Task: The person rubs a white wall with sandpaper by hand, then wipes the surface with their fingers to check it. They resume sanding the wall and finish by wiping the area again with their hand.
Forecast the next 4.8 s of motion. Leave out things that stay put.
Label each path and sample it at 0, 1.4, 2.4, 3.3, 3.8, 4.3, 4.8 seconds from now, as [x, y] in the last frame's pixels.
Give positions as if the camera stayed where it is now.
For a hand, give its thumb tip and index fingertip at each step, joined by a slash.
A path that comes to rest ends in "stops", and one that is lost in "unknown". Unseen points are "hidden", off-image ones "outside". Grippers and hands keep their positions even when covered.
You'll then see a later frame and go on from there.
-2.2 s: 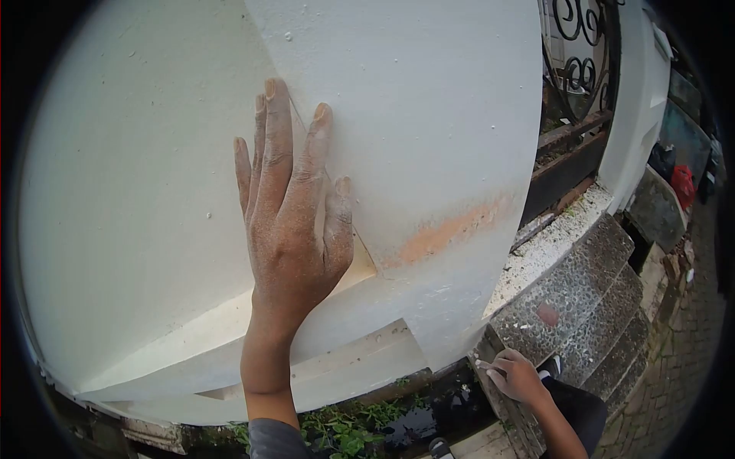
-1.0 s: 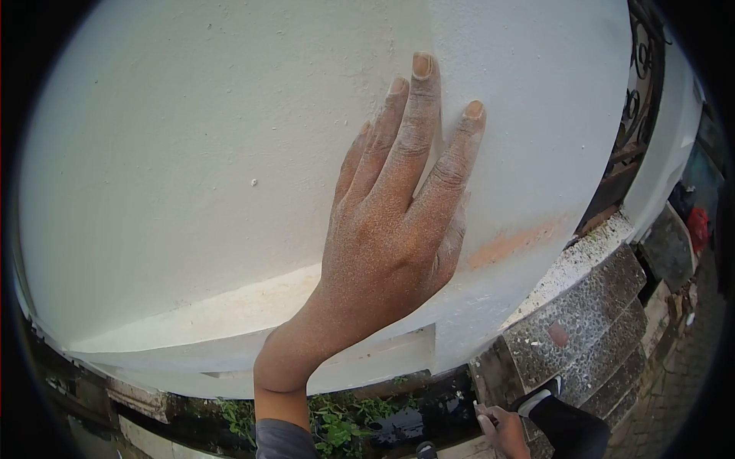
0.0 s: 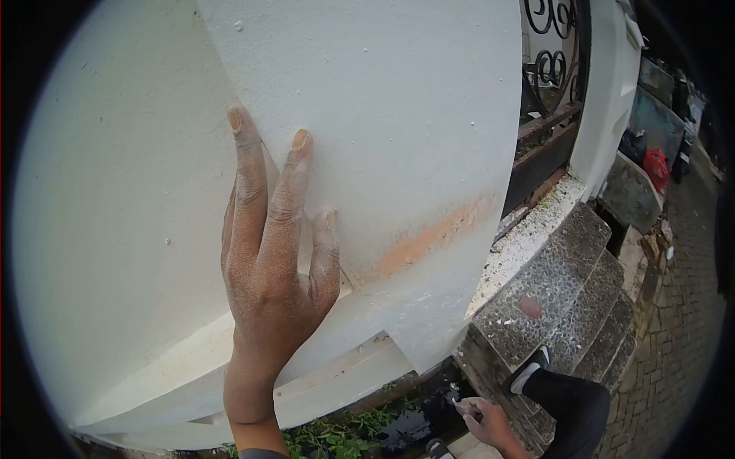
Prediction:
folded piece of sandpaper: [466, 409] [467, 350] [469, 351] [498, 199] [485, 196] [387, 265] [419, 239]
left hand: [310, 216]/[310, 141] [477, 269]/[506, 232] [402, 333]/[406, 320] [339, 216]/[375, 149] [313, 242]/[327, 156] [329, 251]/[359, 176] [321, 251]/[356, 177]
right hand: [467, 417]/[466, 402] [480, 358]/[470, 350] [480, 357]/[472, 351] [502, 208]/[505, 188] [463, 213]/[470, 193] [387, 283]/[379, 271] [416, 247]/[418, 243]

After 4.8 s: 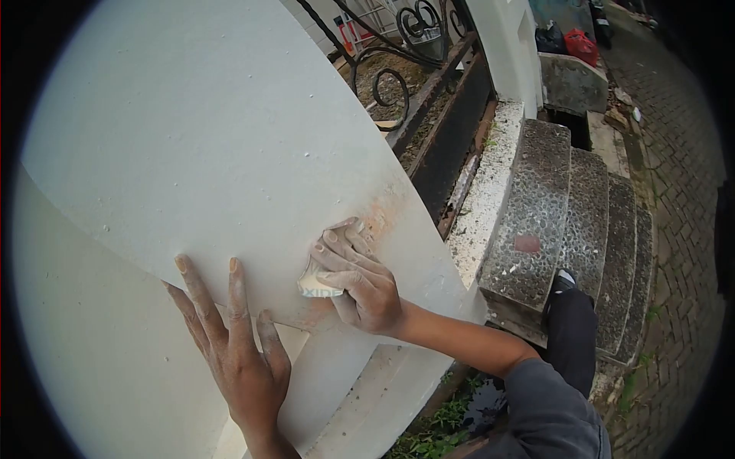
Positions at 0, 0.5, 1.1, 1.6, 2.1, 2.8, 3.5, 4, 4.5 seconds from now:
folded piece of sandpaper: [326, 271] [376, 178] [383, 180] [334, 258] [324, 256] [325, 269] [366, 187] [322, 292] [341, 237]
left hand: [251, 321]/[233, 263] [256, 317]/[240, 259] [230, 319]/[237, 267] [236, 321]/[244, 273] [250, 325]/[257, 274] [245, 324]/[256, 270] [251, 322]/[264, 270] [251, 321]/[257, 270] [228, 325]/[235, 270]
right hand: [330, 278]/[324, 276] [352, 231]/[354, 219] [349, 239]/[348, 232] [338, 274]/[330, 266] [320, 287]/[304, 276] [323, 299]/[310, 288] [350, 235]/[344, 219] [327, 310]/[312, 305] [332, 260]/[321, 246]

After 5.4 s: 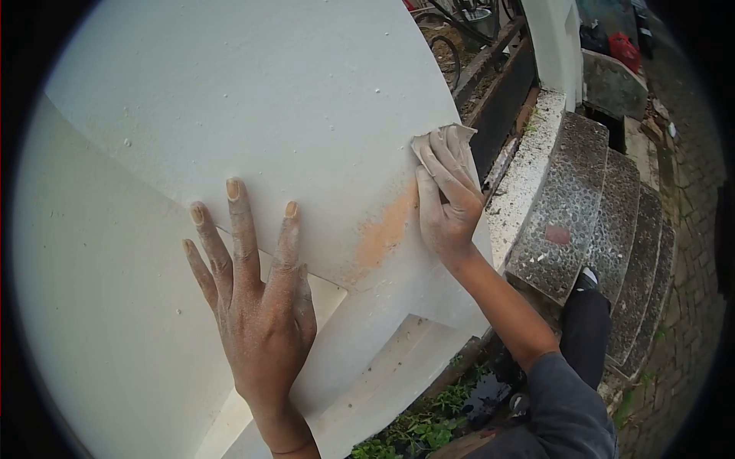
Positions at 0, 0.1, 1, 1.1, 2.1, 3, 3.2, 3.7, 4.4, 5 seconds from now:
folded piece of sandpaper: [443, 149] [346, 264] [359, 260] [422, 165] [456, 128] [444, 171] [401, 242] [457, 159] [422, 196] [418, 171]
left hand: [277, 280]/[292, 214] [278, 270]/[292, 207] [304, 272]/[309, 208] [302, 271]/[308, 209] [314, 273]/[315, 209] [324, 273]/[326, 215] unknown
right hand: [417, 176]/[412, 159] [361, 257]/[347, 249] [375, 258]/[363, 249] [406, 195]/[402, 180] [430, 164]/[425, 149] [438, 191]/[435, 181] [407, 245]/[402, 235] [438, 181]/[442, 163] [412, 221]/[412, 204] [405, 200]/[400, 185]

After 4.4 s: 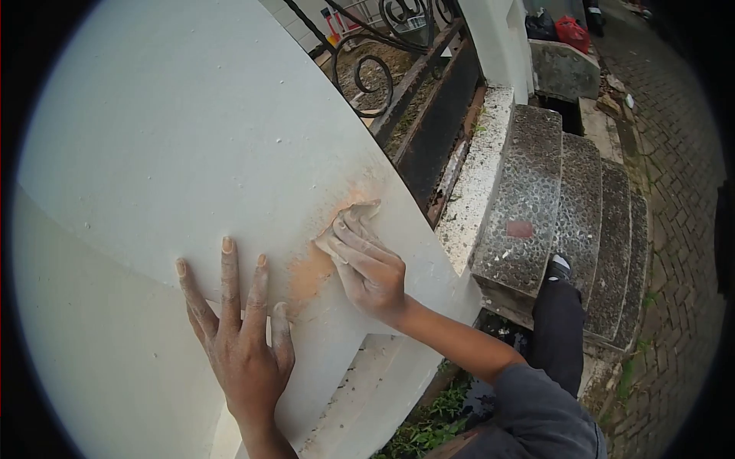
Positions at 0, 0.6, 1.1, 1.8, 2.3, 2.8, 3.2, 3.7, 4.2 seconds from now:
folded piece of sandpaper: [345, 226] [334, 205] [365, 158] [366, 179] [369, 320] [413, 245] [417, 237] [416, 262] [362, 187]
left hand: [261, 311]/[257, 263] [253, 325]/[253, 258] [260, 313]/[254, 257] [283, 291]/[220, 247] [291, 275]/[224, 248] [332, 277]/[283, 263] [456, 275]/[412, 249] [427, 251]/[414, 246] [370, 184]/[353, 174]
right hand: [340, 250]/[335, 236] [326, 234]/[317, 221] [359, 182]/[353, 167] [346, 216]/[337, 200] [390, 327]/[373, 330] [413, 230]/[402, 227] [419, 208]/[408, 204] [438, 187]/[424, 170] [277, 108]/[257, 99]

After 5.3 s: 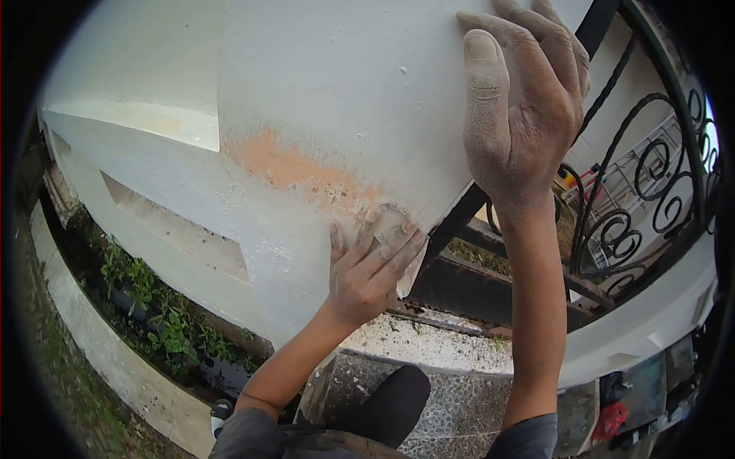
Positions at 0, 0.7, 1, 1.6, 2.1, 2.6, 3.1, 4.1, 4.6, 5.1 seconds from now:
folded piece of sandpaper: [395, 238] [393, 243] [401, 247] [379, 259] [421, 218] [383, 263] [421, 215] [421, 208] [390, 258] [418, 230]
left hand: [401, 261]/[420, 236] [396, 259]/[420, 241] [401, 266]/[421, 244] [393, 274]/[402, 251] [423, 248]/[440, 221] [390, 278]/[402, 255] [428, 243]/[441, 214] [431, 239]/[441, 209] [401, 276]/[410, 252] [432, 253]/[438, 225]
right hand: [461, 75]/[470, 47] [444, 56]/[440, 28] [449, 57]/[442, 30] [454, 56]/[449, 30] [439, 88]/[425, 38] [460, 83]/[449, 45] [439, 94]/[420, 49] unknown

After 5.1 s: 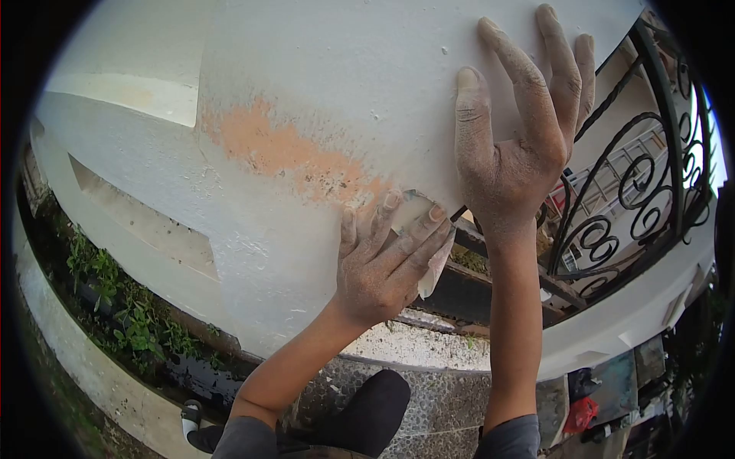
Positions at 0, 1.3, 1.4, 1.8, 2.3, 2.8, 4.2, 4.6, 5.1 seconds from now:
folded piece of sandpaper: [418, 229] [396, 238] [418, 196] [385, 250] [408, 230] [378, 248] [372, 263] [361, 270] [417, 203]
left hand: [433, 255]/[441, 224] [411, 257]/[419, 226] [436, 230]/[443, 198] [397, 270]/[408, 239] [414, 260]/[424, 227] [393, 269]/[402, 241] [388, 275]/[401, 246] [378, 282]/[386, 257] [419, 240]/[433, 205]
right hand: [483, 83]/[482, 42] [482, 91]/[482, 55] [482, 91]/[480, 54] [483, 95]/[481, 58] [481, 95]/[482, 61] [480, 96]/[477, 63] [484, 101]/[482, 68] stops

